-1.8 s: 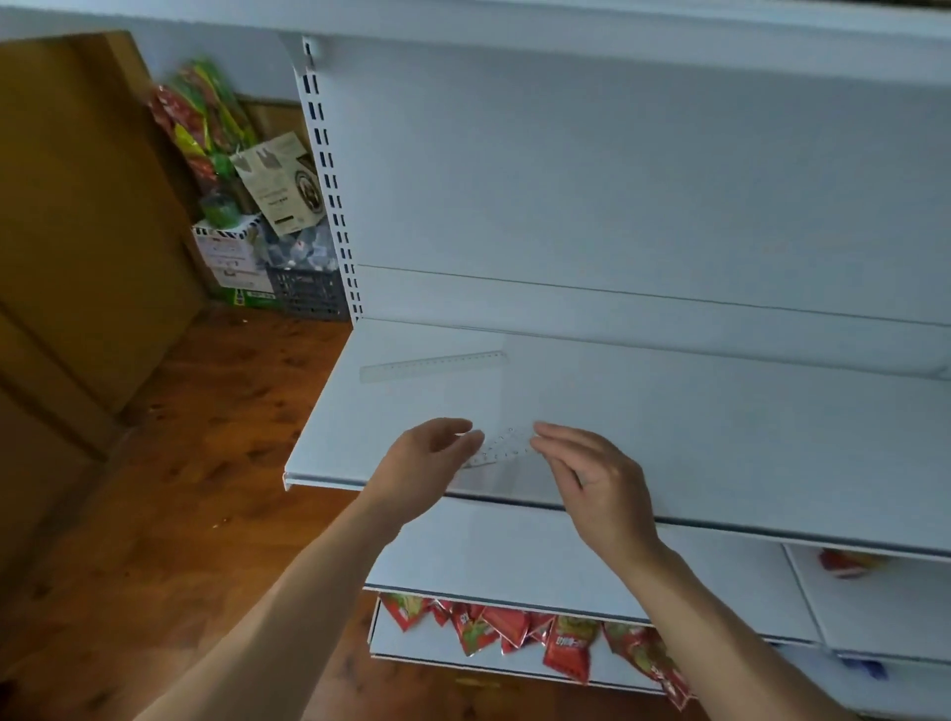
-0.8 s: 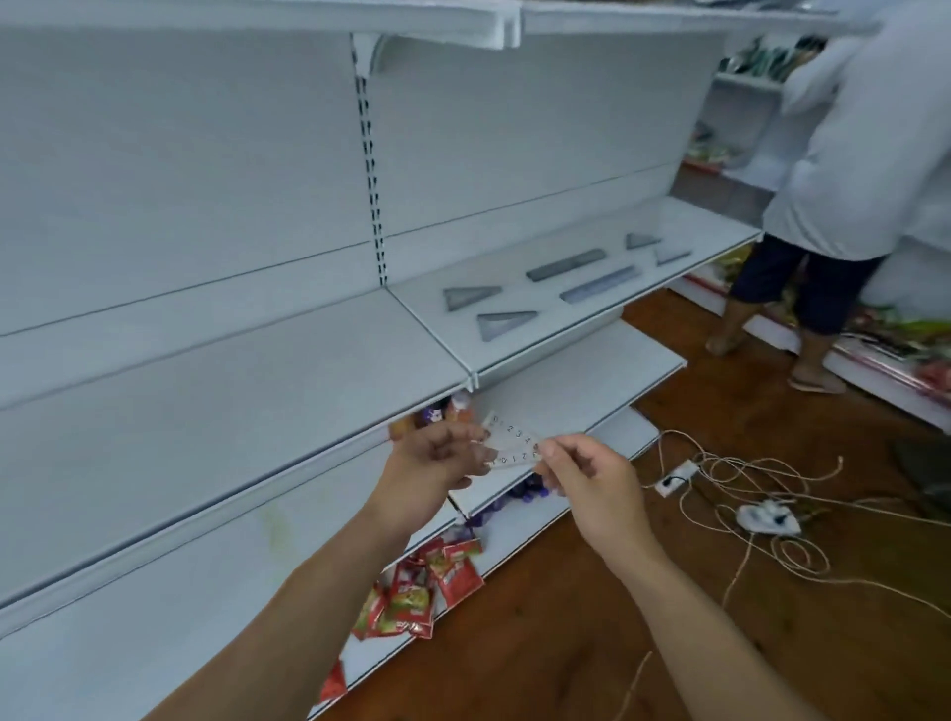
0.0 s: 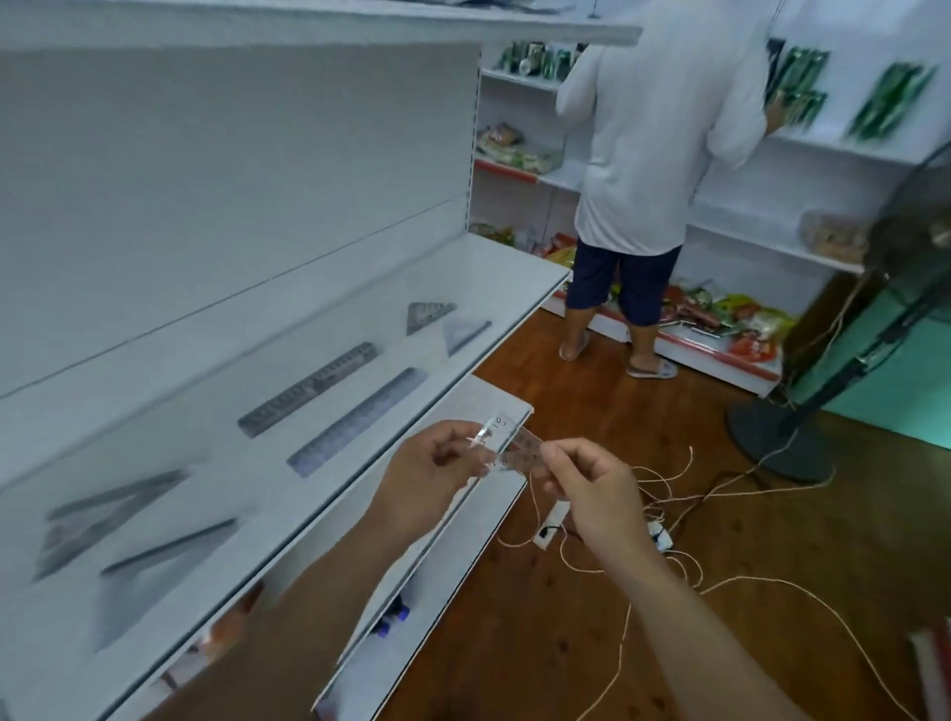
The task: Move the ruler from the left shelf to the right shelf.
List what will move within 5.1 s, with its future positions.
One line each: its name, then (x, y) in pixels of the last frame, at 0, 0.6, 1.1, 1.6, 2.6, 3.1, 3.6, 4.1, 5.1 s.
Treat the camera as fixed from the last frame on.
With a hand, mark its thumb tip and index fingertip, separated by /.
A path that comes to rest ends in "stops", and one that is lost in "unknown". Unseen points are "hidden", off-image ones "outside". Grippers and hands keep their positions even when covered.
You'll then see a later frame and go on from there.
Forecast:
clear triangular set square: (510, 444) (476, 289) (434, 289) (424, 312) stops
left hand: (488, 453)/(491, 435) (465, 306)/(458, 281) (431, 292)/(413, 286) (422, 313)/(402, 312) (418, 319)/(407, 317) (428, 313)/(406, 307) (366, 407)/(332, 407) outside unknown
right hand: (547, 447)/(534, 455) (502, 285)/(495, 283) (457, 288)/(446, 277) (450, 303)/(440, 301) (449, 305)/(440, 298) (450, 298)/(440, 294) (369, 327)/(354, 324) outside unknown

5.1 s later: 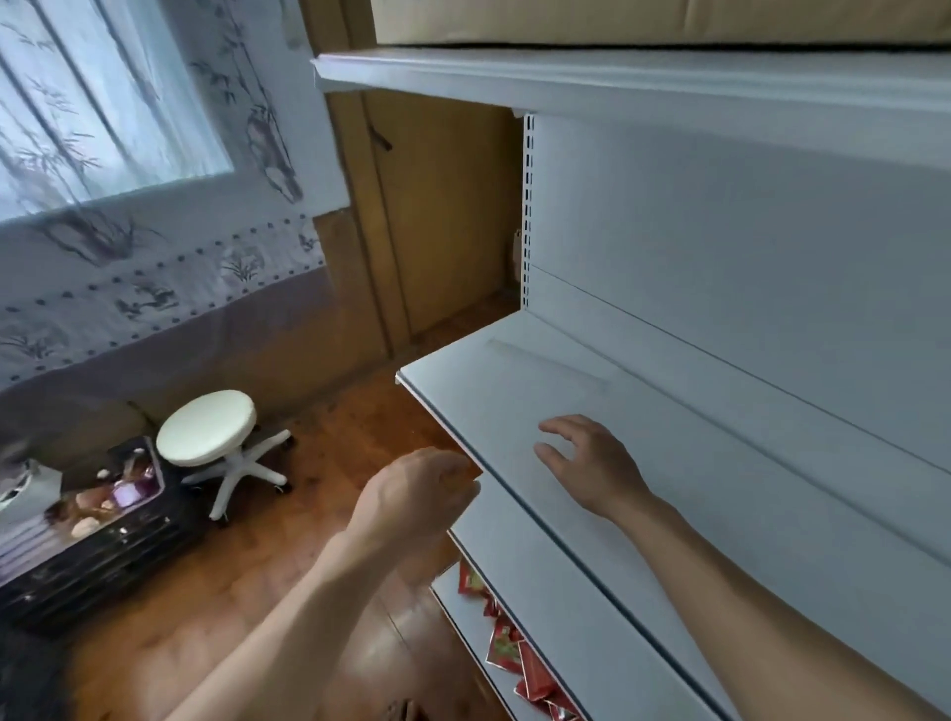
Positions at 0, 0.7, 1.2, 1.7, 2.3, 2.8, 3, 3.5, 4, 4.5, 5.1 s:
clear straight plastic ruler: (547, 364) (505, 357) (417, 422) (547, 425) outside hidden hidden hidden hidden hidden hidden
left hand: (481, 474)/(473, 452) (470, 357)/(479, 344) (480, 366)/(493, 359) (534, 404)/(551, 402) outside unknown
right hand: (539, 441)/(538, 423) (498, 384)/(535, 366) (460, 448)/(468, 436) (592, 466)/(605, 454) unknown

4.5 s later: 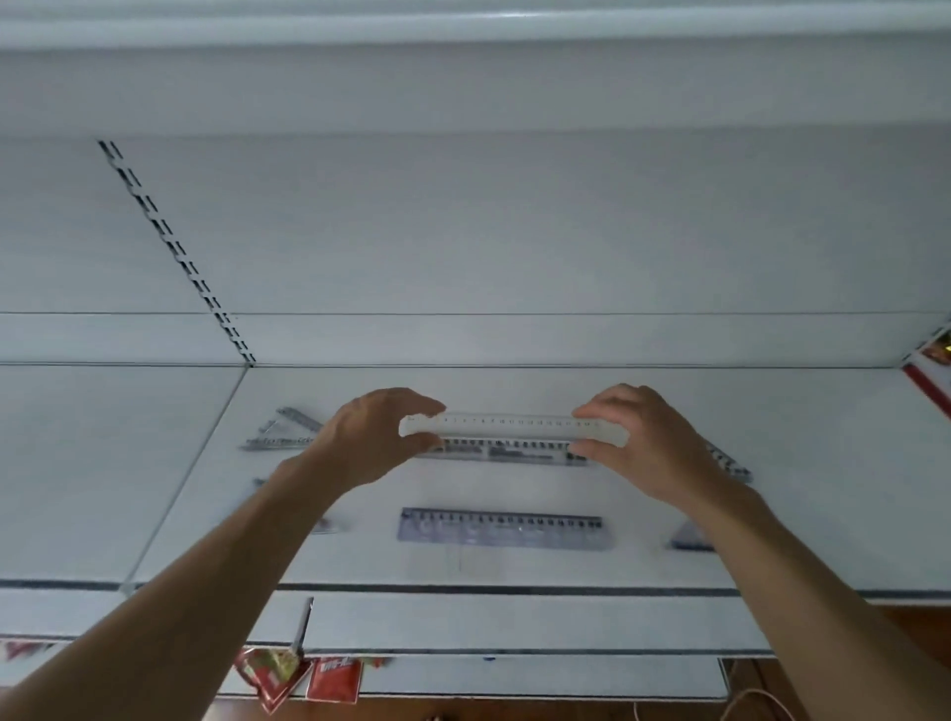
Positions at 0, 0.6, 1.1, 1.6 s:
clear straight plastic ruler: (510, 427) (503, 444) stops
left hand: (439, 432)/(443, 402) (438, 447)/(445, 422) (441, 447)/(454, 426) (437, 447)/(453, 426)
right hand: (570, 441)/(573, 411) (562, 455)/(561, 430) (570, 457)/(562, 436) (571, 457)/(568, 442)

